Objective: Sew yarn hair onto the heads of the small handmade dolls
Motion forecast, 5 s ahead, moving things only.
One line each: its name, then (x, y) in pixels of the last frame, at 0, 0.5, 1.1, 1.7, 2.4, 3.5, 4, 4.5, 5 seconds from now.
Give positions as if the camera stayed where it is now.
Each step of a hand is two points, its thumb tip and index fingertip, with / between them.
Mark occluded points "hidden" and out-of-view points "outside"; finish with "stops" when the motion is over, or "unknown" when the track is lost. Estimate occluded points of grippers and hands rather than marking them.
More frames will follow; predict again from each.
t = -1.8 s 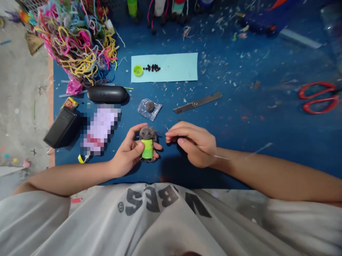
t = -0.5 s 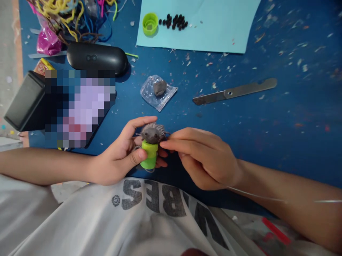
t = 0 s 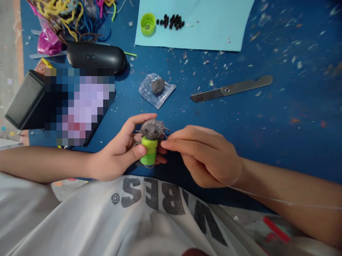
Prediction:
long thin metal wire: (243, 191) (242, 190) (245, 190) (254, 186) (249, 183) (249, 185) (249, 186) (247, 181) (241, 172)
left hand: (145, 150)/(157, 119) (147, 153)/(159, 121) (147, 153)/(161, 124) (146, 155)/(162, 124) (144, 152)/(161, 128) (147, 157)/(164, 134) (153, 156)/(161, 134) (153, 149)/(163, 134) (160, 145)/(166, 139)
right hand: (180, 149)/(159, 148) (179, 148)/(158, 148) (181, 148)/(161, 149) (191, 144)/(177, 158) (188, 144)/(177, 156) (190, 147)/(181, 162) (190, 147)/(181, 163) (191, 145)/(184, 163) (186, 142)/(184, 160)

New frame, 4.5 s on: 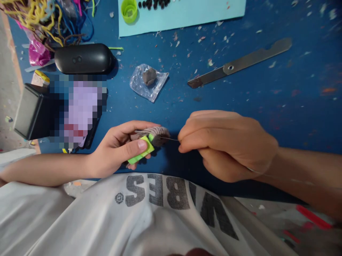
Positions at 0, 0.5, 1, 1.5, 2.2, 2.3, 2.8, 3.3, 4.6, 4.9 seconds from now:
long thin metal wire: (256, 172) (250, 163) (250, 162) (251, 164) (257, 165) (251, 165) (248, 167) (266, 164) (255, 174) (254, 182)
left hand: (150, 146)/(160, 129) (155, 142)/(164, 134) (157, 142)/(166, 135) (158, 141)/(165, 134) (155, 138)/(161, 131) (154, 137)/(161, 131) (154, 137)/(162, 133) (147, 133)/(152, 121) (154, 150)/(153, 119) (158, 161)/(149, 117)
right hand: (192, 137)/(184, 157) (186, 135)/(184, 154) (187, 132)/(185, 155) (187, 131)/(185, 155) (188, 124)/(170, 145) (182, 124)/(161, 142) (181, 128)/(159, 142) (198, 124)/(178, 147) (185, 144)/(166, 164) (188, 152)/(168, 168)

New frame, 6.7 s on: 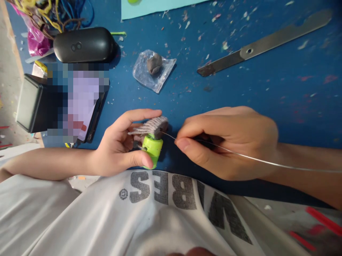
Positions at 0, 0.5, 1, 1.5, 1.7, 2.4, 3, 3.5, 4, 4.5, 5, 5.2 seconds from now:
long thin metal wire: (248, 157) (237, 160) (238, 161) (237, 162) (238, 162) (240, 159) (273, 190) (255, 173) (243, 162) (240, 162) (237, 162) (237, 162)
left hand: (149, 166)/(158, 115) (154, 166)/(162, 115) (154, 168)/(161, 116) (153, 172)/(160, 117) (153, 171)/(161, 117) (152, 167)/(161, 116) (150, 155)/(158, 113) (150, 159)/(158, 112) (151, 153)/(159, 111) (149, 156)/(158, 111) (149, 164)/(159, 114) (150, 164)/(159, 112)
right hand: (177, 136)/(182, 150) (172, 139)/(179, 157) (173, 140)/(186, 158) (173, 141)/(189, 158) (173, 141)/(189, 158) (176, 139)/(192, 157) (197, 153)/(183, 159) unknown

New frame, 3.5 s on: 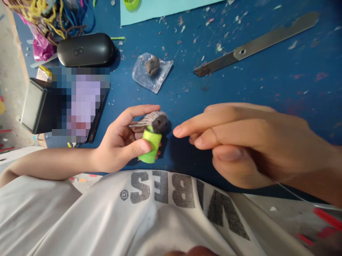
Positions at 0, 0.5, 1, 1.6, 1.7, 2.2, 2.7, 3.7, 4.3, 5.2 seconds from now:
long thin metal wire: (251, 167) (240, 158) (237, 157) (235, 158) (234, 158) (235, 159) (237, 159) (239, 153) (237, 155) (244, 154)
left hand: (150, 157)/(157, 111) (150, 151)/(158, 111) (149, 153)/(157, 111) (148, 161)/(158, 113) (150, 160)/(158, 112) (152, 161)/(159, 113) (151, 161)/(158, 113) (150, 157)/(163, 113) (151, 164)/(158, 114) (148, 153)/(161, 112)

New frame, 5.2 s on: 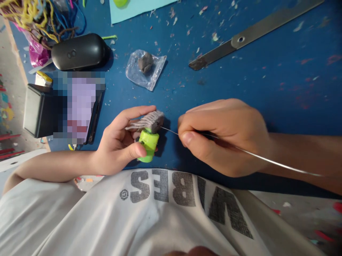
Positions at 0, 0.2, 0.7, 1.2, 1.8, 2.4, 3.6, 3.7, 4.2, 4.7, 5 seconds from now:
long thin metal wire: (243, 150) (247, 149) (236, 152) (233, 152) (231, 152) (241, 153) (235, 151) (242, 156) (235, 152) (232, 152) (250, 173)
left hand: (143, 153)/(156, 111) (145, 157)/(154, 110) (145, 149)/(156, 108) (146, 150)/(157, 109) (142, 147)/(156, 110) (147, 146)/(150, 104) (144, 141)/(150, 105) (144, 141)/(149, 104) (144, 143)/(152, 106) (142, 146)/(152, 102) (143, 142)/(154, 106)
right hand: (178, 132)/(200, 148) (177, 136)/(199, 151) (176, 135)/(196, 151) (173, 135)/(196, 151) (173, 136)/(194, 150) (179, 136)/(196, 152) (176, 136)/(194, 152) (179, 137)/(198, 154) (175, 136)/(194, 152) (175, 135)/(194, 151) (185, 141)/(202, 159)

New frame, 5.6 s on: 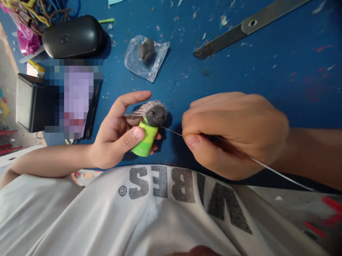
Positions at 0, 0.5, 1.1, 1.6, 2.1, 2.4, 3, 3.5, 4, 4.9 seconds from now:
small doll with green body and gray head: (149, 129) (151, 128) (142, 136) (151, 124) (147, 127) (147, 127) (146, 127) (149, 126) (149, 128) (152, 131)
long thin metal wire: (250, 158) (277, 143) (273, 172) (281, 137) (269, 113) (283, 104) (271, 121) (288, 101) hidden (283, 182)
left hand: (141, 141)/(154, 96) (149, 153)/(147, 113) (136, 139)/(162, 109) (137, 129)/(151, 103) (137, 132)/(150, 108) (136, 130)/(149, 110) (137, 139)/(148, 110) (139, 138)/(148, 109) (136, 139)/(147, 109) (138, 127)/(152, 106)
right hand: (183, 132)/(202, 149) (193, 119)/(206, 139) (183, 135)/(198, 135) (192, 119)/(182, 135) (179, 90)/(170, 73) (181, 88)/(170, 85) (177, 93)/(167, 94) (184, 79)/(171, 71) (185, 96)/(158, 109) (175, 133)/(166, 133)

